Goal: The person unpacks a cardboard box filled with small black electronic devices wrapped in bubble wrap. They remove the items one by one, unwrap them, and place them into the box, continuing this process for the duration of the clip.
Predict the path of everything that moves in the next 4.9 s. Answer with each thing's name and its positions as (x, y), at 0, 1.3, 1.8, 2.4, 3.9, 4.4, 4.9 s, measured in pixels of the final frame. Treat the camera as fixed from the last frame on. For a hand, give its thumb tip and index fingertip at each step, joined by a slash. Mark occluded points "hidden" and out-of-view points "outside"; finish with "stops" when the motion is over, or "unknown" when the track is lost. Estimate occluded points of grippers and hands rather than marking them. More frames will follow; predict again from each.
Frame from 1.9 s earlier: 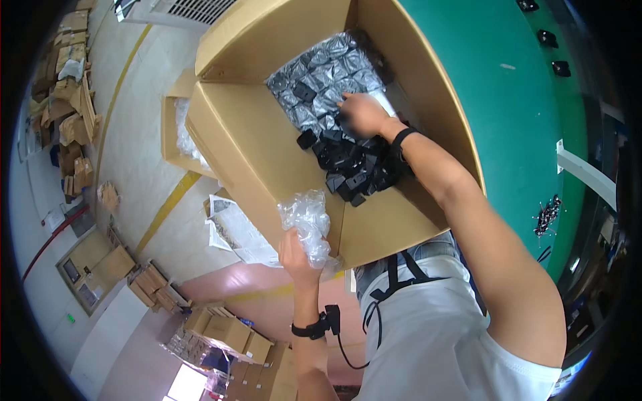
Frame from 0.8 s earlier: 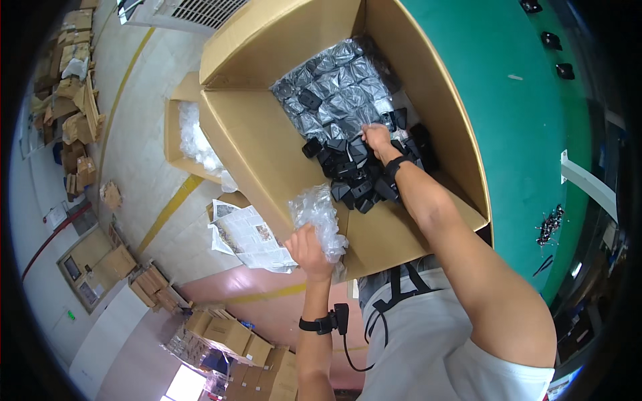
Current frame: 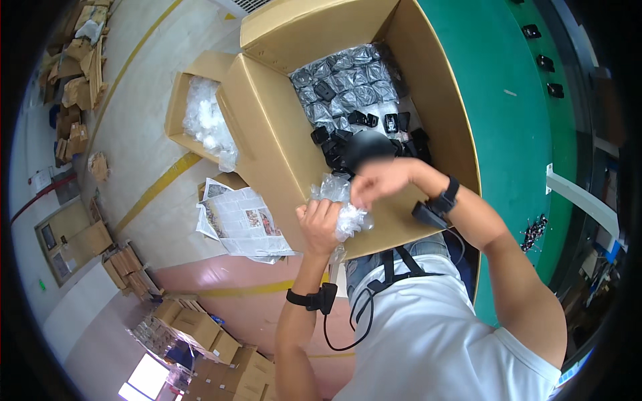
wad of clear plastic bags: (341, 209) (346, 206) (347, 205) (357, 213) (376, 154) (334, 147) (341, 173)
small clear plastic bag: hidden (336, 128) (335, 138) (374, 184) hidden hidden hidden
left hand: (350, 214)/(338, 208) (346, 213)/(338, 206) (350, 212)/(339, 202) (361, 217)/(350, 194) (402, 188)/(349, 156) (333, 150)/(338, 129) (326, 179)/(337, 140)
right hand: (357, 201)/(361, 208) (330, 131)/(329, 139) (335, 138)/(334, 145) (382, 188)/(388, 195) (378, 114)/(372, 118) (349, 186)/(338, 145) (349, 217)/(335, 164)

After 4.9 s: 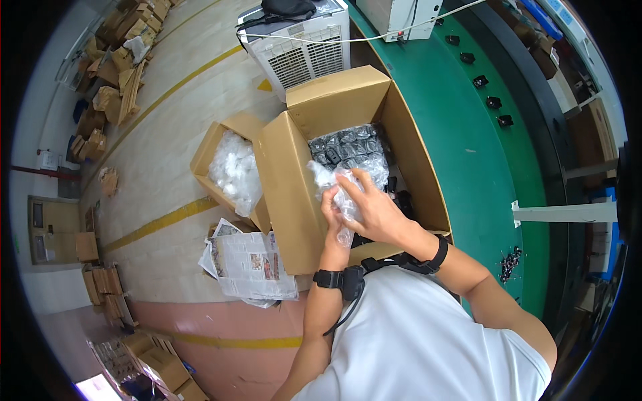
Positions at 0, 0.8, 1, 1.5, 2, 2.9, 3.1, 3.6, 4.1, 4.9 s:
wad of clear plastic bags: (345, 188) (368, 195) (357, 177) (347, 191) (347, 195) (333, 199) (298, 189) (285, 176) stops
bunch of clear plastic bags: hidden hidden hidden hidden hidden hidden (378, 161) (376, 167) (362, 154) (373, 166)
left hand: (335, 192)/(343, 173) (353, 175)/(363, 167) (357, 166)/(352, 155) (343, 174)/(351, 163) (347, 184)/(360, 179) (346, 187)/(344, 187) (309, 183)/(303, 185) (299, 175)/(279, 170) stops
right hand: (349, 219)/(343, 177) (357, 176)/(359, 179) (353, 166)/(355, 159) (357, 198)/(335, 175) (332, 189)/(332, 189) (343, 186)/(337, 193) (370, 171)/(368, 178) (376, 170)/(374, 179) (365, 168)/(367, 175) (367, 179)/(366, 182)

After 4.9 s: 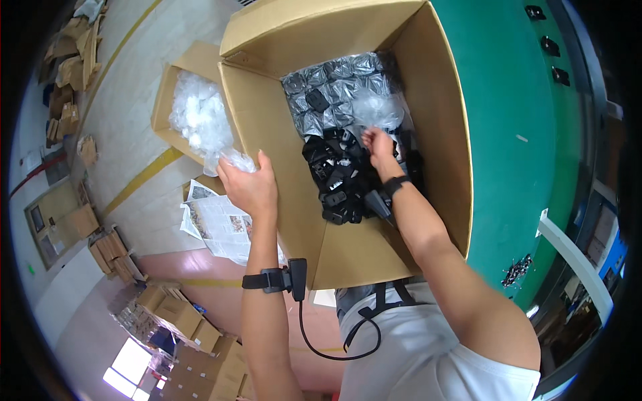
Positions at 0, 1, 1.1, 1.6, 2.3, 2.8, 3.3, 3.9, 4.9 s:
wad of clear plastic bags: (237, 162) (284, 200) (288, 200) (292, 196) (293, 194) (295, 193) (294, 190) (318, 205) (311, 207)
bunch of clear plastic bags: (378, 110) hidden hidden (362, 95) (344, 99) (306, 120) (336, 115) (314, 163) hidden
left hand: (260, 153)/(230, 155) (285, 201)/(278, 193) (284, 197)/(277, 190) (288, 192)/(280, 187) (288, 192)/(281, 187) (290, 194)/(283, 187) (291, 192)/(283, 185) (315, 204)/(319, 173) (311, 195)/(304, 194)
right hand: (367, 128)/(366, 132) (348, 121)/(359, 129) (340, 127)/(359, 132) (355, 108)/(351, 109) (362, 109)/(358, 109) (323, 123)/(325, 116) (355, 122)/(348, 122) (326, 207)/(319, 200) (379, 90)/(373, 100)

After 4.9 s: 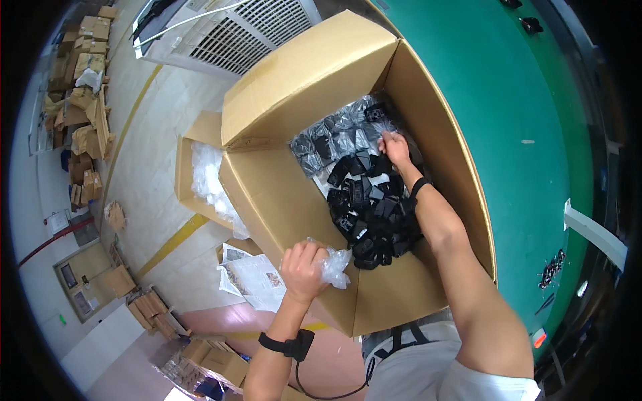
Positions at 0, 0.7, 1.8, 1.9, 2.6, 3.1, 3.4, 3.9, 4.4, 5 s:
wad of clear plastic bags: (333, 266) (332, 265) (337, 253) (338, 252) (342, 262) (341, 263) stops
bunch of clear plastic bags: (381, 131) (346, 140) (350, 180) (344, 181) (334, 219) hidden hidden hidden hidden hidden
bunch of clear plastic bags: hidden hidden hidden hidden hidden (357, 142) (358, 141) (355, 139) (336, 151) (334, 151)
left hand: (332, 255)/(324, 256) (330, 256)/(323, 255) (332, 251)/(325, 246) (333, 251)/(326, 245) (340, 261)/(343, 237) (339, 257)/(332, 256) (337, 261)/(327, 261) (338, 255)/(329, 253) stops
right hand: (379, 132)/(376, 143) (354, 151)/(362, 151) (362, 198)/(365, 198) (358, 201)/(362, 199) (350, 257)/(351, 252) (362, 159)/(359, 158) (354, 158)/(359, 156) (371, 132)/(367, 133) (333, 166)/(339, 165) (339, 166)/(336, 162)

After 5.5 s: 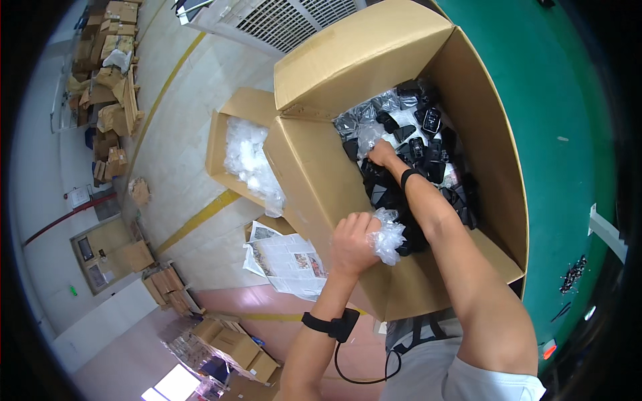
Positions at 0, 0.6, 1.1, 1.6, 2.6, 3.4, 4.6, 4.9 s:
wad of clear plastic bags: (386, 236) (382, 233) (397, 244) (427, 260) (345, 242) (353, 236) stops
bunch of clear plastic bags: (369, 138) (384, 148) (415, 200) hidden hidden hidden hidden hidden
bunch of clear plastic bags: hidden hidden hidden hidden hidden (411, 99) (415, 121) (414, 114)
left hand: (383, 231)/(375, 230) (379, 233)/(373, 225) (398, 249)/(402, 212) (434, 270)/(439, 246) (355, 232)/(339, 221) (355, 223)/(343, 226) stops
right hand: (368, 154)/(373, 150) (393, 163)/(384, 159) (428, 208)/(432, 199) (441, 246)/(442, 237) (411, 121)/(411, 98) (408, 100)/(423, 103) (415, 96)/(412, 100) (427, 85)/(409, 91)

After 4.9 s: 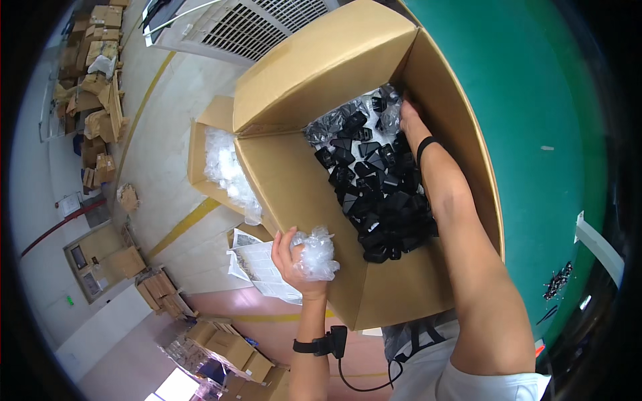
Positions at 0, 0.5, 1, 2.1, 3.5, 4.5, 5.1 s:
wad of clear plastic bags: (316, 255) (316, 257) (318, 252) (322, 243) (319, 259) (321, 252) (319, 257)
bunch of clear plastic bags: (389, 118) (394, 134) (396, 154) (400, 174) (377, 145) (374, 182) (371, 148)
right hand: (402, 89)/(384, 95) (384, 105)/(390, 114) (399, 144)/(399, 152) (396, 159)/(397, 166) (374, 125)/(377, 129) (373, 199)/(380, 202) (341, 130)/(349, 117)

